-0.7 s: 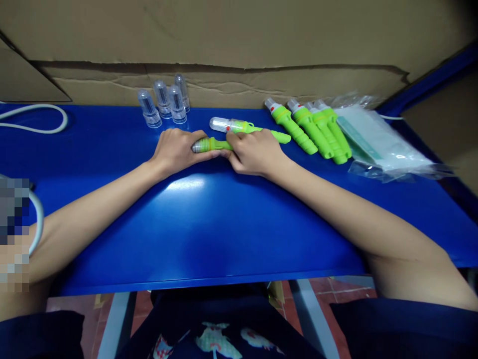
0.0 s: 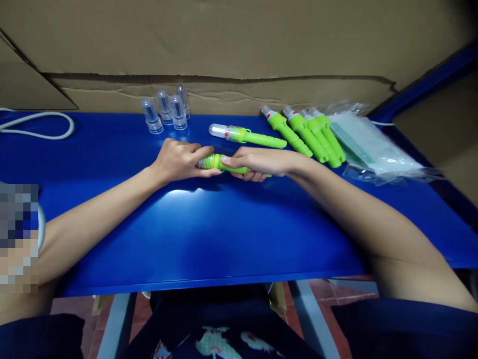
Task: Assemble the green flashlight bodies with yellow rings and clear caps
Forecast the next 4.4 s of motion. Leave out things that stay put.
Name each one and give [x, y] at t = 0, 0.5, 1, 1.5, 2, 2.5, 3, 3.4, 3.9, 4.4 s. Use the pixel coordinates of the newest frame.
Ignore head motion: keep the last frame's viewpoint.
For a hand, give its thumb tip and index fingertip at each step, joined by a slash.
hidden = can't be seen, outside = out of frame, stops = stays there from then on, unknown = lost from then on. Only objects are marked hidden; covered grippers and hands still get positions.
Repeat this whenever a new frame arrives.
green flashlight with clear cap: [228, 165] [226, 148] [231, 150] [234, 139] [223, 134] stops
left hand: [221, 171]/[207, 156] [214, 156]/[209, 140] [213, 152]/[209, 132] [205, 146]/[214, 135] [205, 148]/[221, 133] [206, 151]/[225, 141] [205, 149]/[222, 136] [182, 111]/[180, 76] [166, 104]/[152, 96] [177, 117]/[163, 89]
right hand: [212, 158]/[240, 174] [221, 151]/[227, 156] [230, 159]/[235, 141] [231, 139]/[242, 124] [236, 126]/[242, 118] [242, 119]/[245, 110] [266, 123]/[268, 110] [257, 119]/[261, 106] [257, 118]/[261, 108] [255, 118]/[257, 105]

